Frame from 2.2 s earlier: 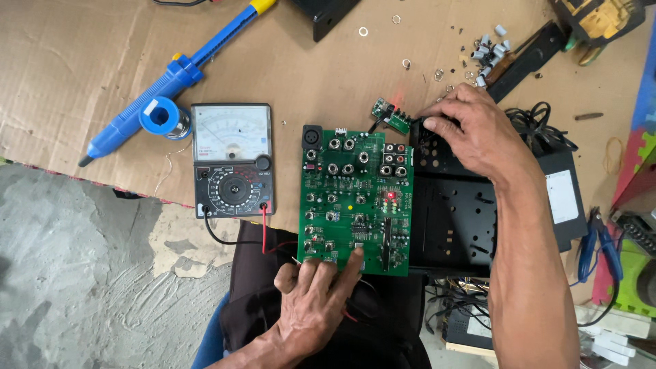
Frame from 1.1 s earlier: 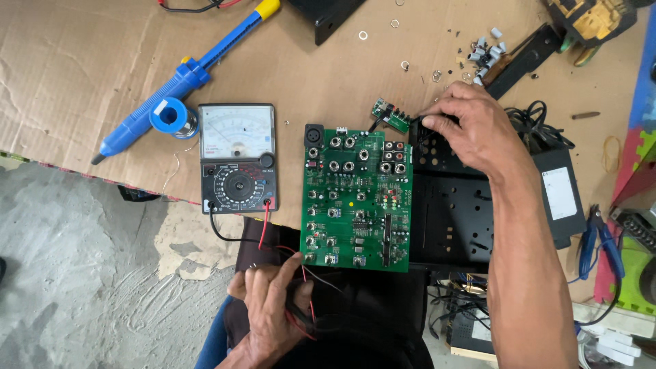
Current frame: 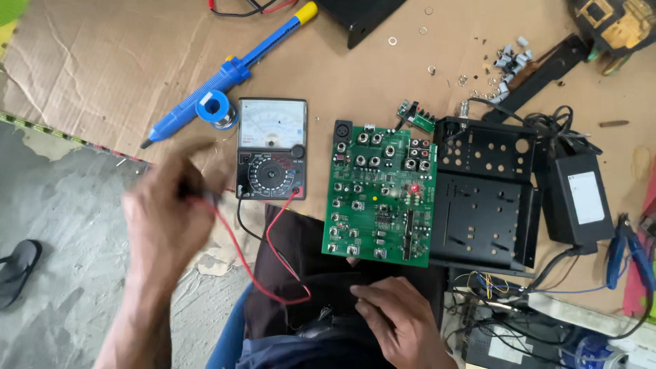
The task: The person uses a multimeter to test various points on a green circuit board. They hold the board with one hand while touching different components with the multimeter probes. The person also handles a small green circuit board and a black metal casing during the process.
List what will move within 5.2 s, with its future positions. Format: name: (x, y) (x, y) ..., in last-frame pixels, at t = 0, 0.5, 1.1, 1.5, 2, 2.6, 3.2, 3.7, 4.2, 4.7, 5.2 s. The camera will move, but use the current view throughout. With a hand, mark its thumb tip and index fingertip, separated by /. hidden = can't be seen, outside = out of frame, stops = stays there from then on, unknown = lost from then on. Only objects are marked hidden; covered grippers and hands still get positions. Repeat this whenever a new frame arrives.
red multimeter probe: (192, 200) (230, 100) stops
black multimeter probe: (203, 193) (249, 49) stops
left hand: (223, 169)/(215, 149) (263, 180)/(256, 144) (313, 242)/(334, 237) (323, 230)/(344, 227) (324, 230)/(350, 228) (327, 229)/(351, 221) (334, 236)/(338, 226) (334, 236)/(340, 230) (333, 237)/(341, 223) (333, 236)/(342, 226) (332, 235)/(338, 223)
right hand: (361, 306)/(352, 286) (361, 279)/(348, 259) (364, 265)/(356, 256) (364, 264)/(356, 252) (367, 267)/(356, 257) (369, 268)/(360, 256) (388, 268)/(382, 244) (399, 263)/(381, 245) (396, 263)/(382, 250) (407, 262)/(400, 240) (398, 278)/(383, 281)

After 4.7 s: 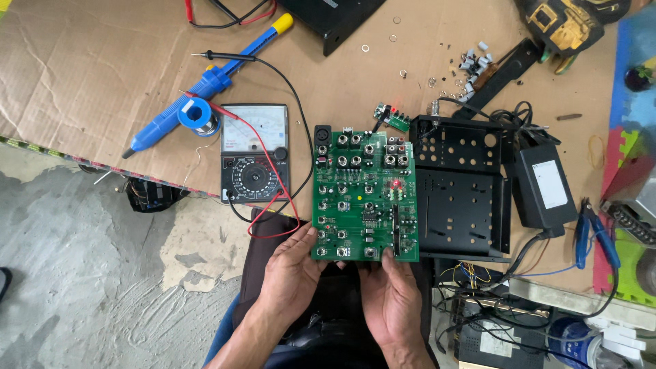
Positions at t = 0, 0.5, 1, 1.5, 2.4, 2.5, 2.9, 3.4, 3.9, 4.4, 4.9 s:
right hand: (387, 251)/(380, 232) (380, 268)/(367, 272) (351, 253)/(382, 207) (343, 250)/(377, 204) (344, 248)/(377, 205) (344, 247)/(378, 205) (346, 247)/(380, 207) (345, 248)/(380, 203) (343, 251)/(380, 205) (382, 253)/(366, 232) (378, 250)/(367, 245)

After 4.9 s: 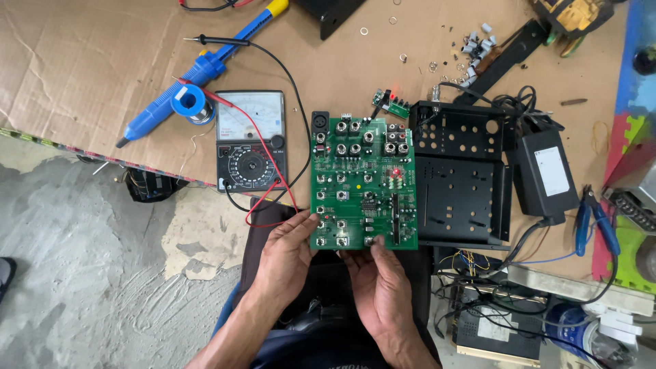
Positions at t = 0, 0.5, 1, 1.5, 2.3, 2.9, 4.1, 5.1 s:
left hand: (316, 219)/(324, 208) (315, 195)/(326, 188) (311, 183)/(322, 175) (311, 166)/(330, 163) (314, 158)/(340, 161) (313, 155)/(341, 156) (390, 195)/(391, 171) (381, 195)/(394, 168)
right hand: (378, 240)/(367, 235) (384, 239)/(368, 225) (382, 241)/(369, 226) (380, 242)/(368, 225) (376, 242)/(367, 231) (379, 241)/(368, 230) (373, 232)/(348, 227) (368, 239)/(354, 223)

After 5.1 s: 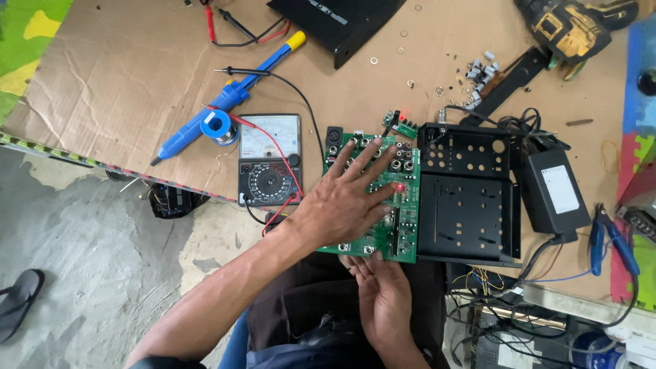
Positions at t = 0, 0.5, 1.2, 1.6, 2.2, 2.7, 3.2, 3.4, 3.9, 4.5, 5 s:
red multimeter probe: (231, 117) (231, 117) (231, 117) (233, 117) (264, 87) (247, 107) (268, 276) (307, 295) (307, 290) (330, 300) (323, 300)
black multimeter probe: (244, 71) (244, 71) (244, 71) (244, 71) (259, 75) (261, 127) (285, 311) (312, 292) (383, 289) (376, 301) (369, 299)
left hand: (391, 210)/(403, 184) (392, 212)/(401, 184) (368, 178)/(379, 146) (236, 114)/(240, 114) (276, 83)/(274, 81) (272, 146)/(274, 142) (291, 331)/(287, 322) (303, 340)/(317, 312) (322, 315)/(325, 302) (343, 300)/(347, 291) (341, 298)/(345, 289)
right hand: (378, 252)/(365, 237) (376, 252)/(368, 253) (374, 258)/(360, 257) (379, 298)/(365, 293) (373, 303)/(359, 301) (375, 297)/(366, 285) (320, 330)/(332, 293) (322, 323)/(315, 288) (394, 297)/(385, 284) (370, 305)/(373, 290) (365, 300)/(366, 289)

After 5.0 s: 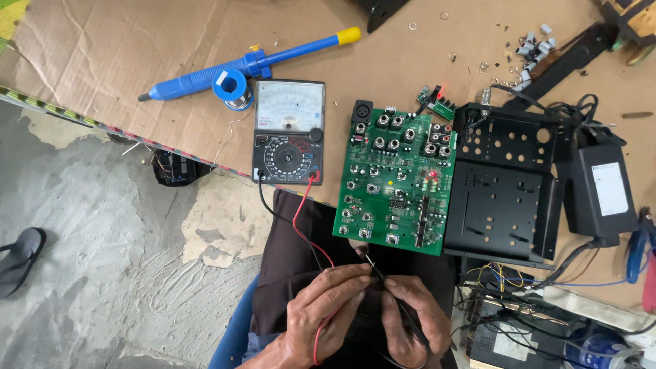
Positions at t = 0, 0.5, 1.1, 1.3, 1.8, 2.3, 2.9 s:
red multimeter probe: (343, 292) (369, 270) (380, 250) (256, 179) (384, 268) (120, 118) (243, 161)
black multimeter probe: (395, 295) (423, 280) (397, 298) (285, 227) (422, 331) (138, 85) (274, 108)
left hand: (363, 292)/(369, 283) (371, 291)/(375, 266) (368, 268)/(383, 253) (252, 199)/(253, 172) (375, 288)/(393, 266) (141, 100)/(128, 73) (264, 139)/(270, 128)
right hand: (386, 293)/(388, 282) (411, 295)/(404, 270) (378, 312)/(392, 279) (468, 291)/(467, 271) (395, 317)/(384, 281) (399, 290)/(400, 263) (280, 177)/(312, 113)

